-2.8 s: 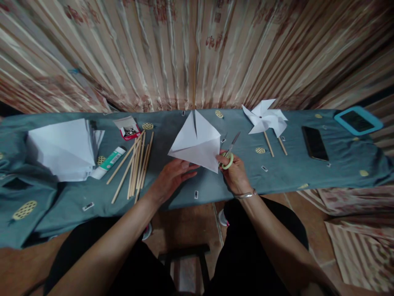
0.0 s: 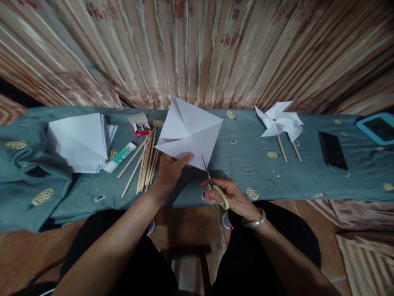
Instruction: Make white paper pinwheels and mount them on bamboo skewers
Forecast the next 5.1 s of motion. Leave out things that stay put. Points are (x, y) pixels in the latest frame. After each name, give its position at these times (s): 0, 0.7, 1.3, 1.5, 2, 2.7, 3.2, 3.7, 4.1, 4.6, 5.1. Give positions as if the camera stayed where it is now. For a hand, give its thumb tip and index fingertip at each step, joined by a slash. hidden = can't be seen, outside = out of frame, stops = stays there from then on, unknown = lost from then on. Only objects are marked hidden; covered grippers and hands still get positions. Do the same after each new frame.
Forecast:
creased white paper square: (190, 133) (189, 132) (189, 133) (189, 133) (189, 132) (188, 133) (194, 139) (198, 143) stops
left hand: (195, 155)/(190, 147) (194, 153)/(189, 146) (193, 154)/(189, 146) (193, 154)/(189, 146) (194, 154)/(189, 147) (193, 154)/(189, 146) (198, 159)/(194, 153) (200, 163)/(198, 159) stops

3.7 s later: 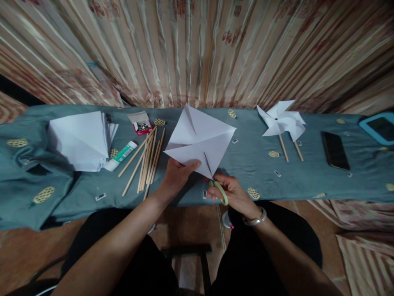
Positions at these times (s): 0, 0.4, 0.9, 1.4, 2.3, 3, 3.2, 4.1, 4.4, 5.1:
green-handled scissors: (214, 181) (214, 181) (214, 180) (214, 180) (215, 181) (214, 180) (214, 182) (222, 181) stops
right hand: (205, 194)/(206, 188) (205, 194)/(207, 188) (204, 194)/(208, 189) (204, 193)/(208, 189) (204, 193)/(204, 183) (204, 190)/(206, 185) (205, 192)/(205, 187) (219, 189)/(214, 192) (217, 190)/(213, 193) (214, 188)/(212, 194)

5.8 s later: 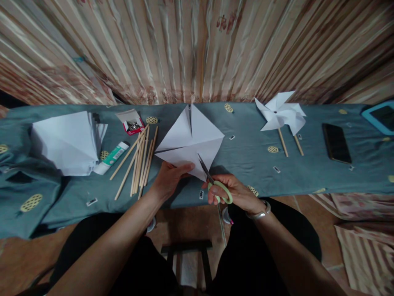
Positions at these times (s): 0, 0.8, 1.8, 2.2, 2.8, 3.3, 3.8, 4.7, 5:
creased white paper square: (192, 143) (195, 144) (196, 144) (196, 144) (196, 144) (183, 135) (203, 149) (196, 156) (184, 143)
green-handled scissors: (212, 181) (211, 179) (211, 178) (210, 179) (211, 179) (218, 191) (251, 146) (228, 154) (227, 167)
left hand: (197, 165)/(194, 159) (200, 167)/(196, 162) (201, 168)/(198, 164) (200, 168)/(196, 162) (201, 168)/(197, 163) (190, 155)/(186, 149) (197, 165)/(194, 160) (205, 170)/(201, 160) (193, 159)/(187, 152)
right hand: (208, 187)/(205, 193) (206, 187)/(205, 190) (203, 187)/(207, 191) (202, 187)/(209, 192) (201, 190)/(207, 191) (213, 202)/(210, 201) (233, 155)/(239, 143) (212, 160)/(218, 152) (215, 169)/(213, 167)

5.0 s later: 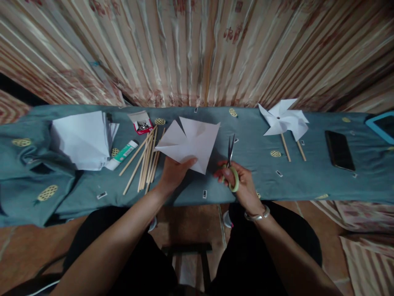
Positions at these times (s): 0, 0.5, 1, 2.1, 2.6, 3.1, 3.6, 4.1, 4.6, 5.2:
creased white paper square: (190, 143) (182, 129) (190, 138) (190, 138) (190, 138) (189, 139) (194, 144) (193, 143) (196, 146) (196, 146)
green-handled scissors: (230, 167) (213, 192) (213, 188) (212, 188) (213, 187) stops
left hand: (198, 159)/(192, 152) (190, 147)/(180, 134) (198, 155)/(192, 146) (198, 156)/(193, 150) (197, 156)/(191, 148) (196, 158)/(192, 150) (200, 161)/(195, 154) (199, 161)/(194, 154) (202, 165)/(196, 159) (202, 165)/(195, 157)
right hand: (219, 169)/(216, 167) (204, 203)/(205, 199) (204, 198)/(205, 196) (204, 199)/(205, 195) (204, 198)/(205, 194) (204, 197)/(205, 194) (205, 197)/(205, 194) (204, 196)/(206, 194) stops

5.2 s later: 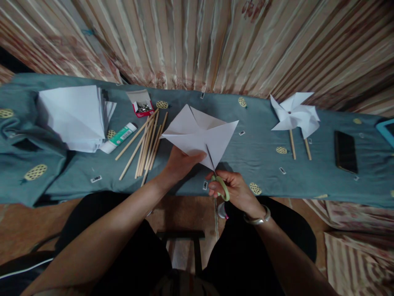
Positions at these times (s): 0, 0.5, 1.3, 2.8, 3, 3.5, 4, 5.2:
creased white paper square: (201, 134) (203, 136) (204, 139) (192, 133) (195, 137) (197, 143) stops
green-handled scissors: (217, 176) (217, 176) (217, 175) (225, 185) (246, 167) (243, 150) (242, 149) (246, 151)
green and white glue stick: (122, 136) (122, 136) (122, 136) (122, 136) (122, 136) (122, 136) (122, 136) (218, 166)
white glue stick cap: (108, 147) (108, 147) (108, 147) (108, 147) (108, 147) (108, 147) (108, 147) (200, 178)
left hand: (207, 154)/(199, 146) (209, 157)/(201, 151) (209, 161)/(202, 155) (201, 150)/(195, 139) (203, 151)/(198, 140) (210, 165)/(206, 154) (140, 157)/(143, 151) (210, 181)/(211, 175)
right hand: (206, 184)/(206, 182) (207, 182)/(207, 182) (207, 182)/(207, 183) (217, 194)/(217, 189) (238, 171)/(241, 162) (247, 156)/(250, 151) (240, 152)/(241, 146) (218, 167)/(208, 164)

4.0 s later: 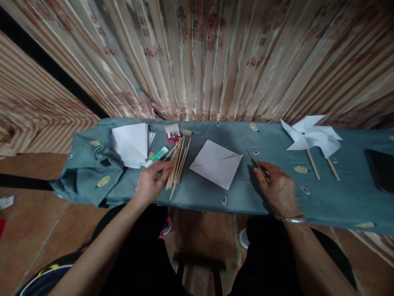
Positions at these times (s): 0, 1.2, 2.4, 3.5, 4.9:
green and white glue stick: (159, 155) (236, 181) (239, 163) (236, 148) (229, 156)
white glue stick cap: (148, 164) (221, 190) (160, 154) stops
left hand: (174, 171)/(175, 167) (230, 192)/(230, 189) (161, 157)/(162, 148) (222, 189)/(225, 172) (222, 190)/(224, 174)
right hand: (256, 169)/(257, 164) (235, 180)/(227, 178) (242, 159)/(236, 161) (227, 149)/(228, 153) (219, 161)/(222, 157)

